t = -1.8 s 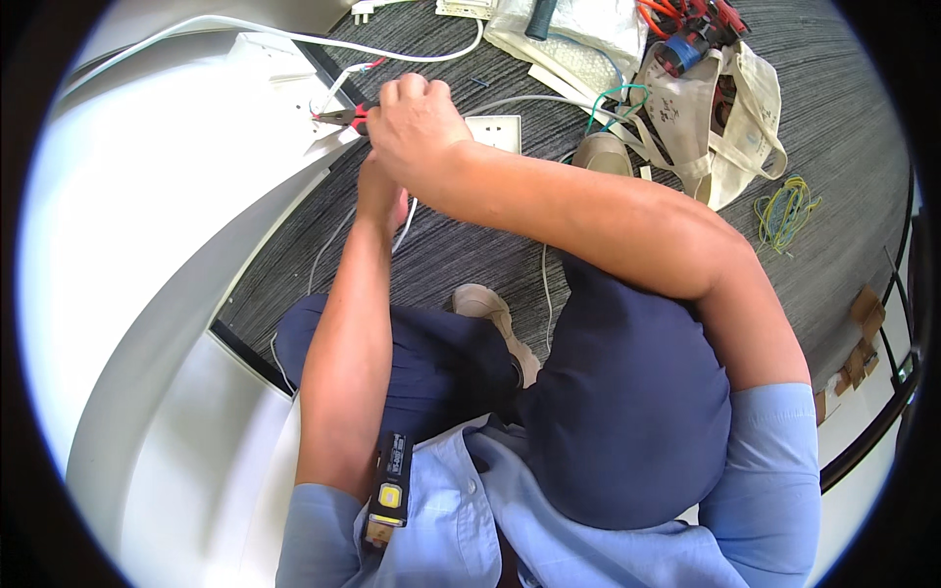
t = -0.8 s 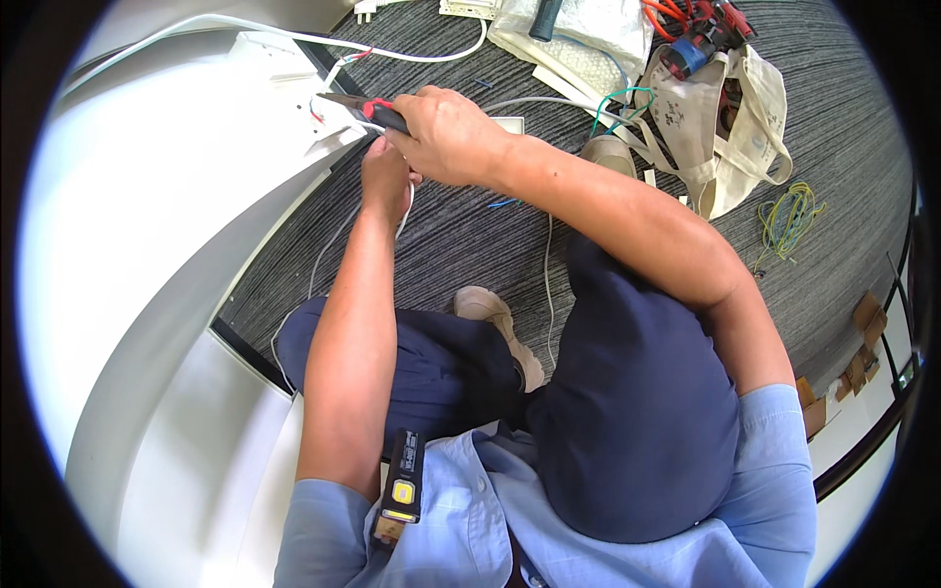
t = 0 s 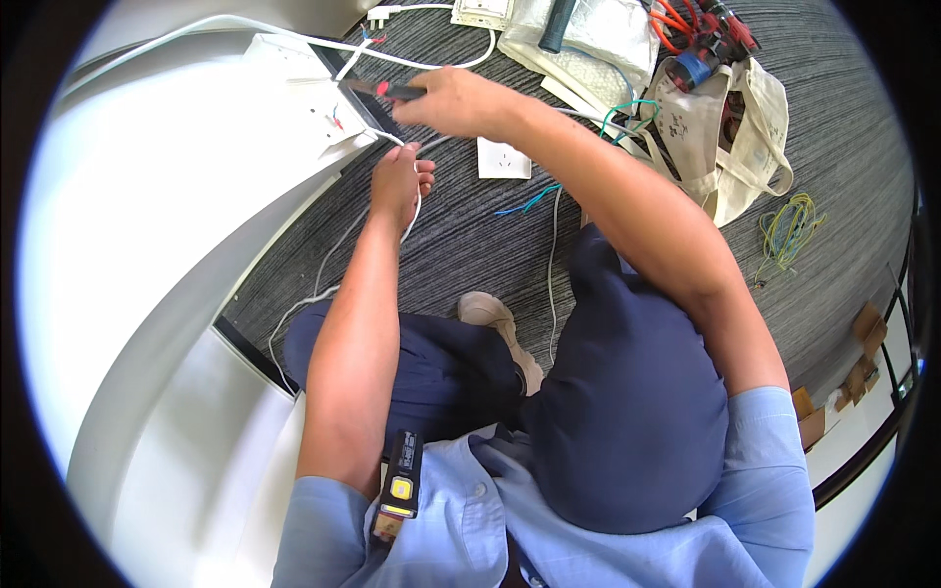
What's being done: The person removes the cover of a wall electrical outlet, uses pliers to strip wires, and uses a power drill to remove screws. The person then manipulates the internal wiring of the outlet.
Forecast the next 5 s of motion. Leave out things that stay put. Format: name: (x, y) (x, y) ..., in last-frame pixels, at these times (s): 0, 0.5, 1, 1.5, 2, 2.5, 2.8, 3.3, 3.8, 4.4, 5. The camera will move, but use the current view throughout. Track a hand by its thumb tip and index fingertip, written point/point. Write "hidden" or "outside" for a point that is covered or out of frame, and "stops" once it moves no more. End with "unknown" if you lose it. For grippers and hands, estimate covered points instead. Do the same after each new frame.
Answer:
red and black long-nose pliers: (385, 90) (391, 115) (377, 120) (379, 117) (379, 115) (371, 116) (369, 114) (368, 115) (347, 119) (346, 101) (555, 63)
white cable with stripped red and blue ends: (416, 173) (401, 149) (396, 151) (396, 150) (395, 149) (392, 148) (390, 146) (390, 148) (412, 237) (404, 227) (457, 147)
left hand: (411, 145)/(422, 145) (411, 152)/(425, 165) (407, 152)/(423, 170) (406, 150)/(423, 167) (404, 150)/(421, 169) (400, 150)/(417, 169) (401, 147)/(415, 163) (408, 150)/(422, 166) (408, 118)/(417, 133) (394, 118)/(410, 121) (464, 165)/(467, 156)
right hand: (399, 116)/(413, 119) (421, 132)/(425, 124) (410, 133)/(416, 127) (415, 130)/(422, 124) (415, 130)/(421, 123) (404, 132)/(406, 116) (415, 133)/(408, 108) (422, 147)/(416, 115) (406, 154)/(392, 112) (421, 146)/(412, 104) (568, 108)/(556, 101)

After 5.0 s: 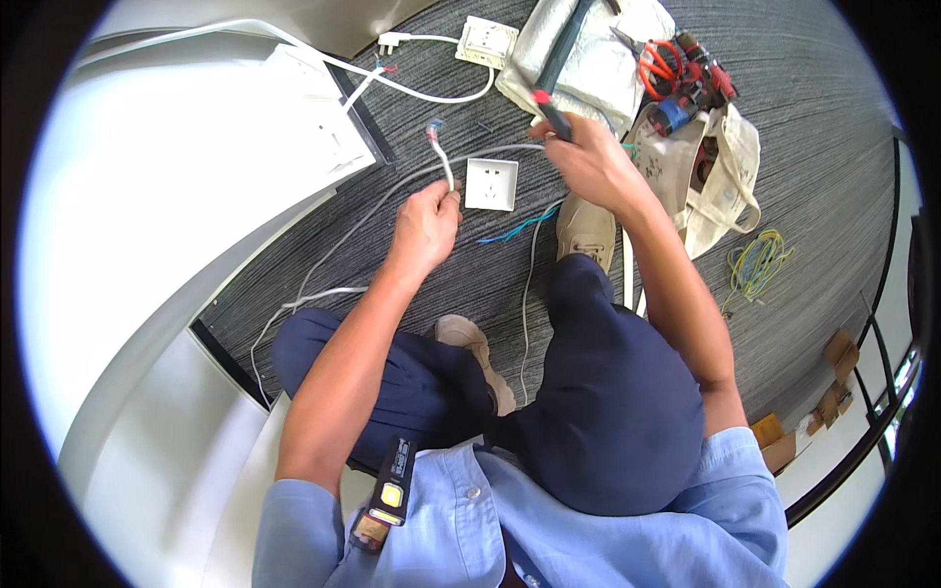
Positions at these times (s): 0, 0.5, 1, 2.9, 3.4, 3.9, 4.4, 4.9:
red and black long-nose pliers: (547, 106) (617, 125) hidden (472, 158) (393, 307) (360, 329) (371, 302) (383, 273)
white cable with stripped red and blue ends: (448, 176) (378, 226) (296, 251) (321, 228) (294, 258) (284, 315) (289, 298) (285, 317)
left hand: (454, 194)/(457, 185) (371, 244)/(373, 240) (296, 262)/(299, 264) (318, 260)/(323, 249) (292, 285)/(295, 270) (281, 328)/(282, 319) (285, 314)/(286, 319) (285, 325)/(287, 320)
right hand: (555, 149)/(544, 141) (613, 164)/(602, 156) unknown

